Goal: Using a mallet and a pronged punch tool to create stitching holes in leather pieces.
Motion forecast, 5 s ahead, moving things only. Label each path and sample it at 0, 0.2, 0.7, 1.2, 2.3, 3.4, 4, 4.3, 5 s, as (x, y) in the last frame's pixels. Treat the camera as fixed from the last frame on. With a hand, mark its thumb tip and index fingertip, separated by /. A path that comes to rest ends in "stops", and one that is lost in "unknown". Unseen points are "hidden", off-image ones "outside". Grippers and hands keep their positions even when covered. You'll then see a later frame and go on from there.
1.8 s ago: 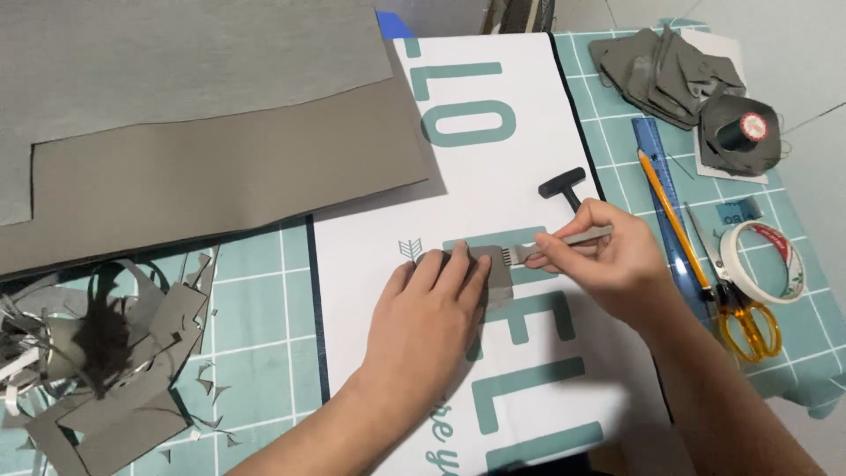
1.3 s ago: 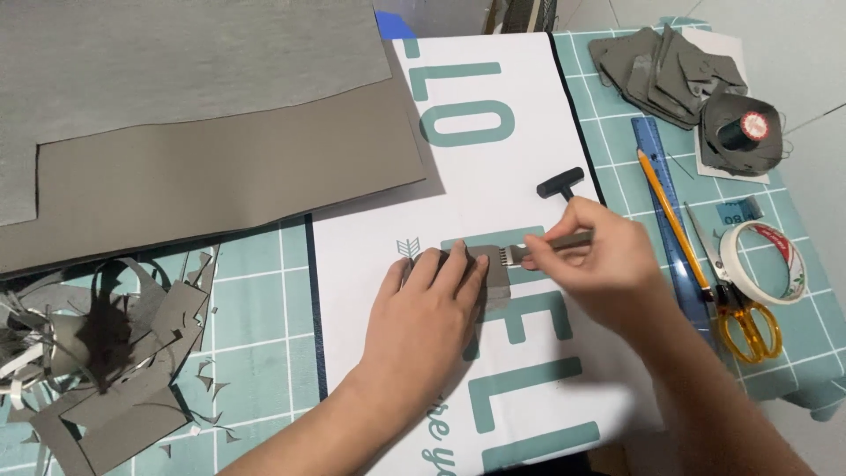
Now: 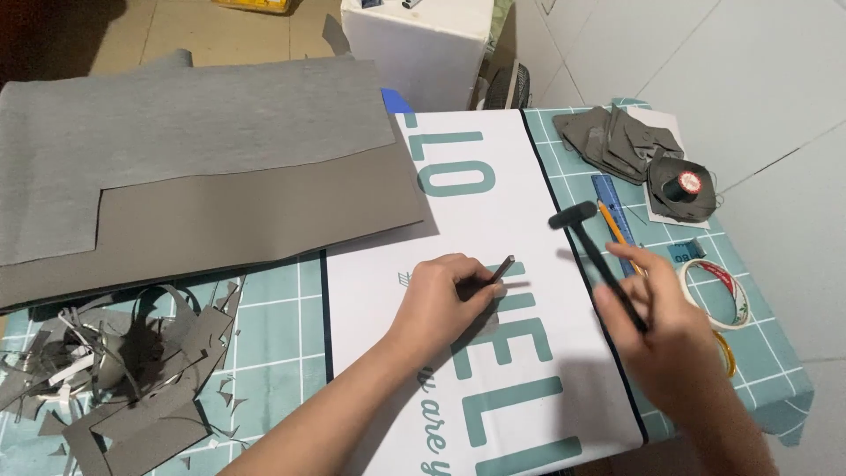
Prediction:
small black mallet: (590, 246) (586, 257) (603, 246) (602, 238) (622, 227) (614, 235) (555, 264) (581, 252) (591, 237)
right hand: (605, 296)/(612, 252) (615, 318)/(617, 266) (627, 300)/(624, 261) (628, 305)/(620, 260) (643, 294)/(644, 252) (641, 295)/(649, 257) (595, 312)/(582, 273) (614, 309)/(607, 270) (624, 291)/(618, 255)

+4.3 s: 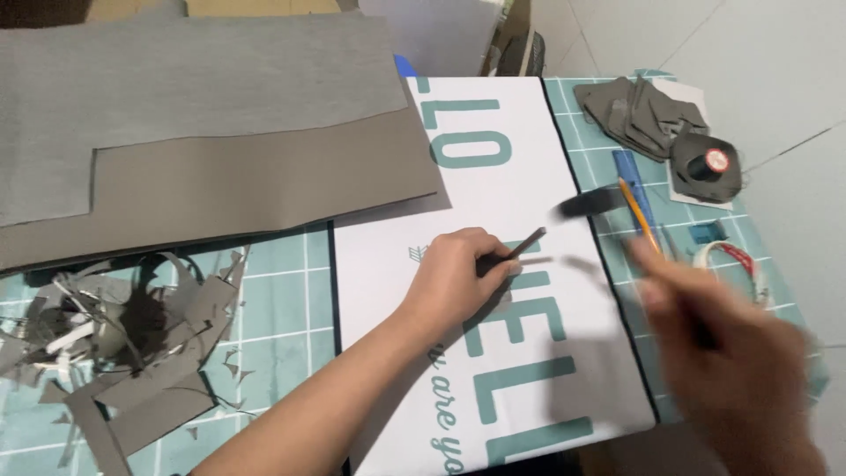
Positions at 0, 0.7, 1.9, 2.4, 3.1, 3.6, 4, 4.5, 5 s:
small black mallet: (616, 230) (629, 215) (709, 214) (643, 220) (582, 241) (571, 252) (576, 226) (571, 218) (571, 218)
metal pronged punch: (520, 249) (518, 247) (518, 247) (518, 247) (518, 247) (513, 250) (523, 245) (529, 236) (541, 229)
small rounded gray leather piece: (493, 291) (491, 289) (491, 290) (491, 289) (492, 291) (494, 290) (497, 285) (496, 275) (473, 272)
left hand: (516, 266)/(510, 264) (513, 264)/(510, 261) (512, 264)/(507, 261) (513, 263)/(509, 263) (515, 264)/(508, 263) (516, 262)/(511, 263) (514, 263)/(511, 250) (482, 276)/(494, 259) (504, 297)/(500, 259)
right hand: (651, 292)/(644, 249) (664, 272)/(656, 233) (711, 281)/(715, 332) (665, 283)/(669, 304) (615, 292)/(613, 254) (603, 300)/(599, 258) (582, 250)/(587, 228) (526, 228)/(534, 242) (535, 227)/(533, 232)

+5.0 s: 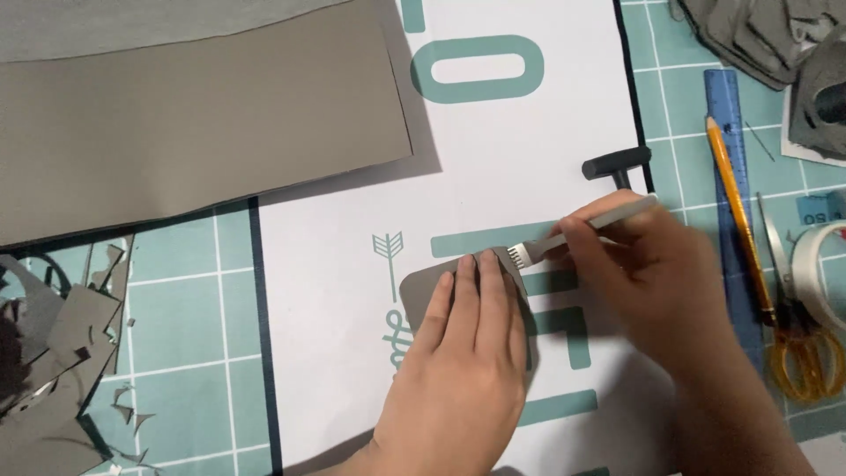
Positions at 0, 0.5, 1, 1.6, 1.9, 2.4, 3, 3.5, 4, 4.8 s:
small black mallet: (623, 180) (623, 180) (623, 180) (623, 180) (623, 180) (623, 180) (623, 180) (690, 288) (703, 315) outside
metal pronged punch: (579, 231) (590, 229) (594, 249) (597, 252) (599, 274) (562, 278) (558, 288) (553, 296) (554, 290) (550, 288)
small rounded gray leather piece: (463, 294) (462, 289) (462, 283) (464, 282) (465, 282) (500, 300) hidden hidden hidden hidden
left hand: (507, 340)/(507, 274) (495, 321)/(500, 273) (504, 309)/(498, 266) (500, 307)/(501, 268) (501, 303)/(502, 267) (496, 286)/(501, 235) (545, 310)/(539, 303) (546, 324)/(536, 311) (542, 319)/(534, 311) (538, 312)/(532, 310)
right hand: (571, 228)/(566, 233) (583, 223)/(587, 221) (586, 235)/(601, 246) (582, 236)/(605, 250) (578, 259)/(612, 270) (550, 281)/(582, 272) (657, 252)/(667, 248) (742, 446)/(787, 406) outside/(785, 394) outside

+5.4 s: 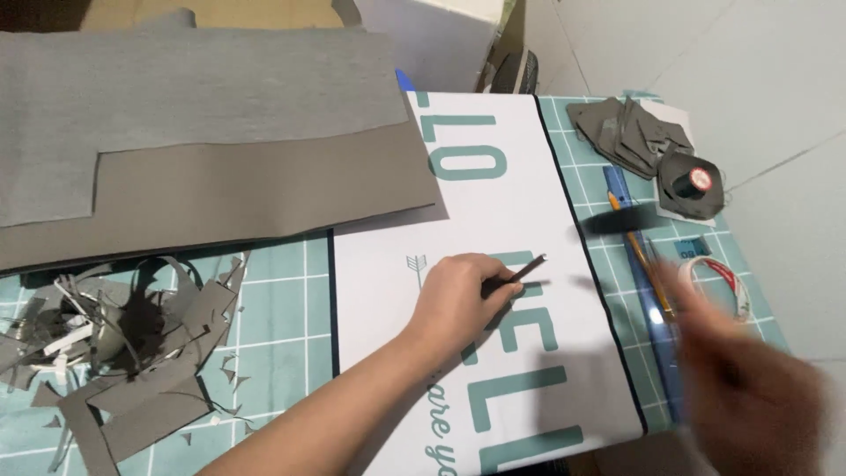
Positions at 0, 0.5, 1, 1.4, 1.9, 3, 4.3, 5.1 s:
small black mallet: (648, 249) (705, 227) (701, 240) (643, 252) (585, 271) (649, 262) (589, 272) (623, 276)
right hand: (686, 317)/(671, 278) (716, 313)/(698, 298) (701, 327)/(694, 289) (666, 319)/(657, 272) (626, 335)/(610, 284) (685, 319)/(680, 269) (640, 329)/(619, 301) (669, 319)/(658, 276)

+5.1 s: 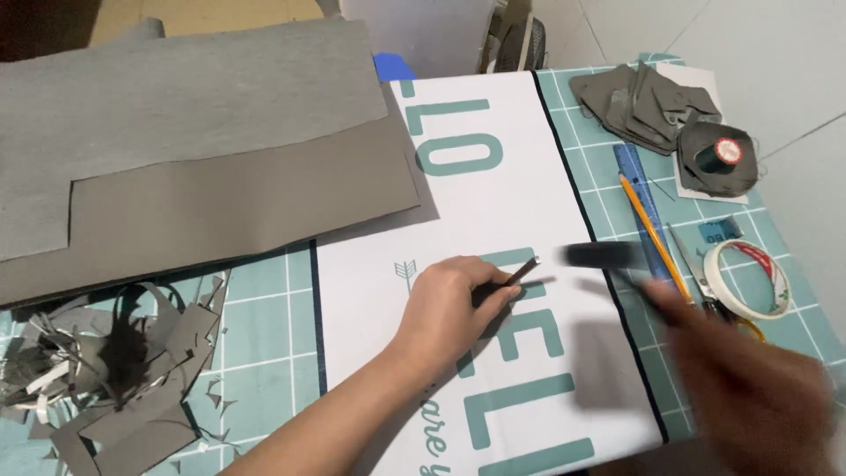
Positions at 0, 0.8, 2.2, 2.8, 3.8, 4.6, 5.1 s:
small black mallet: (631, 278) (602, 268) (640, 261) (575, 246) (559, 215) stops
metal pronged punch: (514, 278) (516, 276) (516, 282) (514, 280) (557, 229) (544, 228) (542, 269)
left hand: (516, 289)/(511, 288) (515, 291)/(509, 293) (514, 293)/(508, 291) (516, 292)/(508, 287) (473, 347)/(493, 320) (462, 302)/(449, 279) (444, 266)/(453, 250)
right hand: (684, 328)/(669, 278) (673, 329)/(655, 277) (686, 337)/(671, 277) (591, 279)/(588, 245) (555, 226)/(546, 230) (531, 237)/(521, 260) (521, 292)/(518, 294)

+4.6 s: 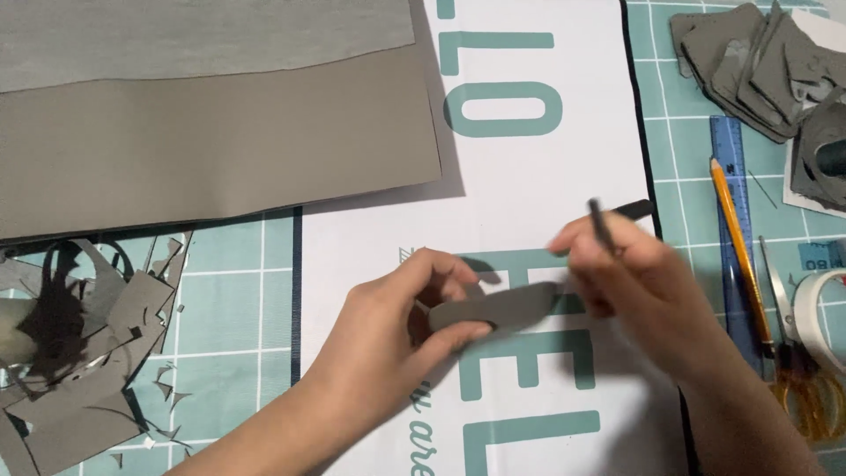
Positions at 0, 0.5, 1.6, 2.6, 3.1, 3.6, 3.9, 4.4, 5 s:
small black mallet: (637, 216) (637, 216) (637, 216) (838, 282) outside outside stops
metal pronged punch: (603, 234) (589, 288) (673, 201) (685, 259) stops
small rounded gray leather piece: (494, 309) (487, 308) (483, 308) (482, 324) (478, 315) (483, 307) (482, 317) (473, 318) (474, 339)
left hand: (476, 327)/(463, 294) (460, 283)/(474, 257) (485, 310)/(494, 271) (481, 328)/(496, 287) (474, 312)/(491, 280) (474, 299)/(488, 297) (473, 306)/(489, 298) (471, 316)/(478, 279) (476, 319)/(478, 260)
right hand: (584, 247)/(564, 274) (557, 320)/(551, 319) (679, 218)/(686, 201) (734, 262)/(745, 267) (731, 278)/(732, 268) (774, 178)/(782, 189) (783, 185)/(794, 188) (633, 256)/(639, 241) outside

